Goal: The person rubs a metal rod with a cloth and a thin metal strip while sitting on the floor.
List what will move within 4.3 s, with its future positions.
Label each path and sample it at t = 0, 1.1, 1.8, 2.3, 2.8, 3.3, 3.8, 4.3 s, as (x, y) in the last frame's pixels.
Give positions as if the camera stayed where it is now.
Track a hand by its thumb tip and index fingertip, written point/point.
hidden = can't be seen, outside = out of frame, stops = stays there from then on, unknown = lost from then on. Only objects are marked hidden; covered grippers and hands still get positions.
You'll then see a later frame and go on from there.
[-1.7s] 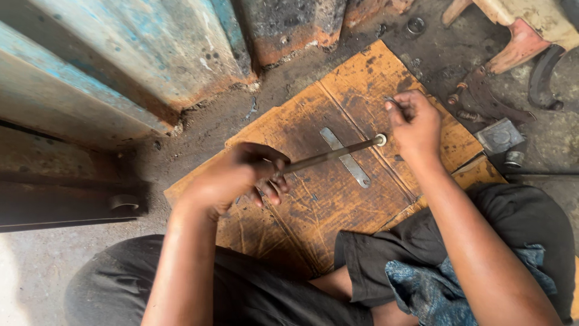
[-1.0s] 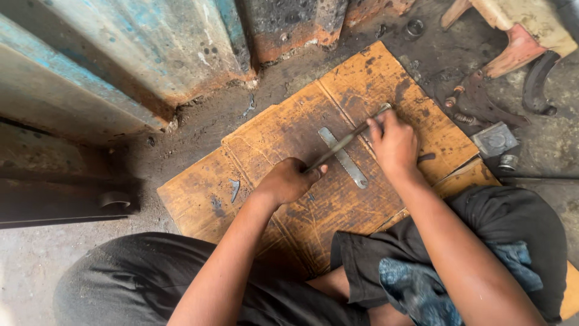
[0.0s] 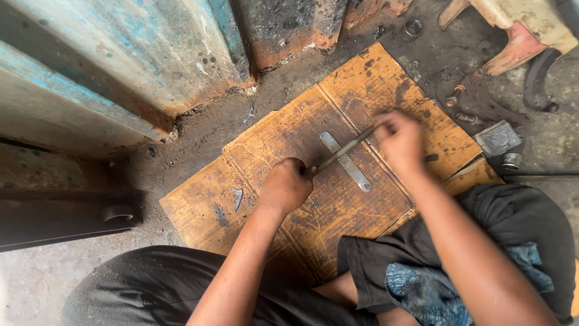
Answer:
left hand: (315, 169)/(304, 176) (319, 177)/(297, 172) (309, 177)/(301, 171) (311, 165)/(304, 167) (312, 172)/(298, 171) stops
right hand: (377, 129)/(374, 122) (377, 130)/(376, 125) (373, 130)/(371, 125) (361, 144)/(359, 140) (366, 130)/(365, 122) (368, 137)/(366, 132) (358, 142)/(356, 134) (371, 132)/(371, 126)

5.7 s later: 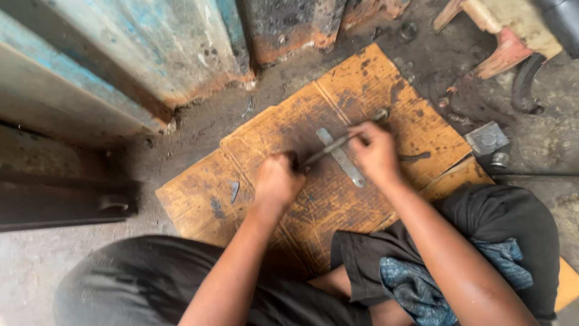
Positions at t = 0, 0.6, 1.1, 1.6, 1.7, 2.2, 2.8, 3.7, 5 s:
long metal rod with bolt head: (326, 150) (322, 148) (325, 147) (327, 143) (321, 148) (325, 149) (324, 137) (331, 154) (331, 150)
small thin metal scraper strip: hidden hidden (341, 134) hidden hidden hidden (366, 110) hidden hidden
left hand: (308, 169)/(298, 168) (300, 171)/(296, 161) (304, 171)/(297, 163) (301, 169)/(301, 153) (298, 167)/(299, 152) (299, 171)/(299, 130) (295, 163)/(297, 151) (305, 134)/(302, 155) (312, 165)/(312, 172)
right hand: (358, 135)/(357, 130) (360, 135)/(361, 131) (347, 142)/(349, 135) (369, 131)/(371, 127) (359, 136)/(361, 132) (346, 144)/(348, 139) (364, 119)/(368, 115) (358, 130)/(360, 125) (342, 150)/(345, 140)

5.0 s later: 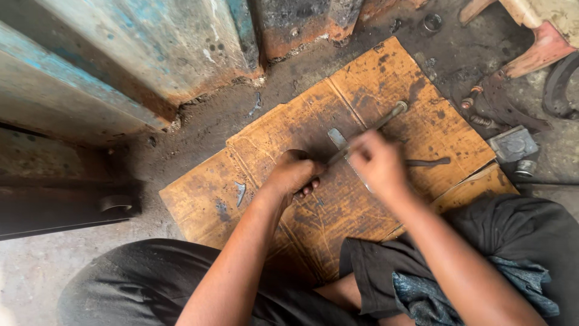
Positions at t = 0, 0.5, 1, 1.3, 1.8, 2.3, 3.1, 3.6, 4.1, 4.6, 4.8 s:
long metal rod with bolt head: (344, 152) (345, 146) (349, 150) (343, 151) (343, 150) (335, 150) (336, 138) (336, 138) (336, 140) (338, 144) (336, 147)
small thin metal scraper strip: hidden hidden (380, 119) (377, 121) (371, 125) (366, 128) (355, 128) (361, 122) (345, 139) (353, 134) (356, 132)
left hand: (323, 167)/(322, 174) (323, 165)/(326, 171) (323, 170)/(322, 171) (322, 168)/(320, 172) (324, 165)/(319, 170) (313, 169)/(306, 159) (312, 156)/(307, 150) (313, 158)/(304, 158) (315, 162)/(305, 158) (313, 167)/(312, 158) (308, 165)/(310, 156)
right hand: (354, 152)/(358, 141) (365, 141)/(368, 138) (378, 125)/(379, 121) (369, 137)/(367, 134) (381, 129)/(380, 125) (368, 129)/(371, 125) (353, 137)/(361, 129) (360, 128)/(359, 128) (355, 134)/(358, 136) (376, 127)/(382, 130) (366, 140)/(374, 143)

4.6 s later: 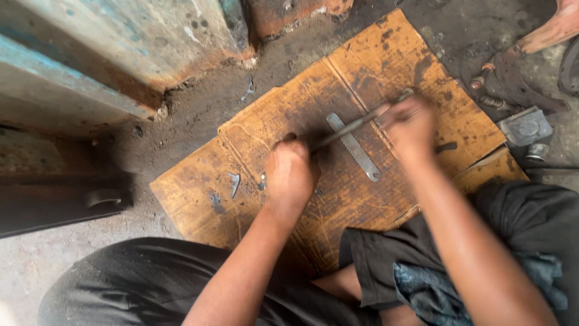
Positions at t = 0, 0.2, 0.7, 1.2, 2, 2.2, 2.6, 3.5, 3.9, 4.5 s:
long metal rod with bolt head: (338, 134) (336, 137) (337, 129) (345, 134) (353, 131) (355, 127) (358, 132) (357, 135) (356, 127) (337, 108)
small thin metal scraper strip: (355, 121) (358, 119) (366, 113) hidden hidden hidden (373, 115) (321, 166) (337, 149) (363, 122)
left hand: (312, 159)/(310, 150) (306, 157)/(308, 148) (307, 154)/(307, 143) (277, 110)/(308, 132) (280, 102)/(310, 125) (281, 106)/(310, 127) (282, 113)/(313, 135) (297, 120)/(294, 122) (293, 111)/(288, 117) (317, 135)/(326, 140)
right hand: (380, 113)/(387, 117) (369, 127)/(377, 131) (371, 121)/(379, 118) (344, 134)/(348, 133) (349, 152)/(345, 151) (347, 146)/(347, 145) (367, 130)/(366, 127) (333, 170)/(335, 165) (343, 161)/(345, 155) (362, 128)/(366, 124)

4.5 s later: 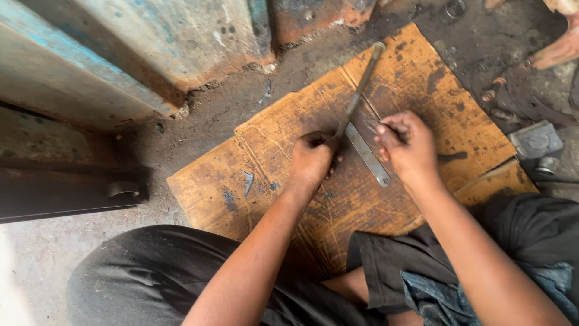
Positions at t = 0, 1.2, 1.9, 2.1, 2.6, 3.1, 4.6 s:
long metal rod with bolt head: (350, 111) (366, 135) (374, 135) (374, 134) (369, 128) (374, 125) (371, 124)
left hand: (330, 137)/(337, 141) (326, 129)/(343, 161) (336, 135)/(339, 161) (335, 133)/(340, 156) (322, 129)/(330, 129) (324, 127)/(333, 130) (318, 124)/(319, 120)
right hand: (373, 132)/(376, 128) (366, 142)/(363, 140) (369, 145)/(369, 144) (363, 147)/(364, 146) (357, 148)/(359, 149) (361, 145)/(366, 143) (343, 156)/(345, 150)

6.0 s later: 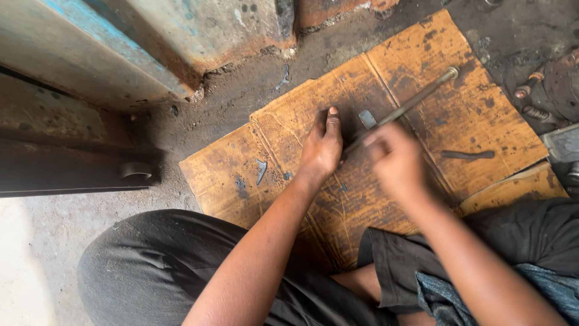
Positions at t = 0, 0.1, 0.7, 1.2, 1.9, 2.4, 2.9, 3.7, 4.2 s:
long metal rod with bolt head: (386, 120) (386, 113) (384, 109) (380, 121) (373, 123) (366, 123) (383, 117) (395, 115) (395, 112)
small thin metal scraper strip: hidden (393, 116) (373, 112) (389, 109) (409, 100) (410, 98) (397, 105) (394, 110) (392, 113)
left hand: (334, 107)/(326, 109) (332, 106)/(322, 109) (342, 117)/(344, 115) (344, 152)/(336, 149) (325, 148)/(327, 135) (318, 150)/(322, 138) (328, 147)/(325, 138) (349, 153)/(341, 143) (346, 146)/(341, 140)
right hand: (373, 140)/(373, 137) (385, 132)/(384, 129) (386, 118)/(383, 109) (397, 114)/(393, 103) (415, 104)/(414, 95) (417, 100)/(414, 93) (406, 108)/(403, 101) (369, 138)/(372, 129) (387, 124)/(385, 118)

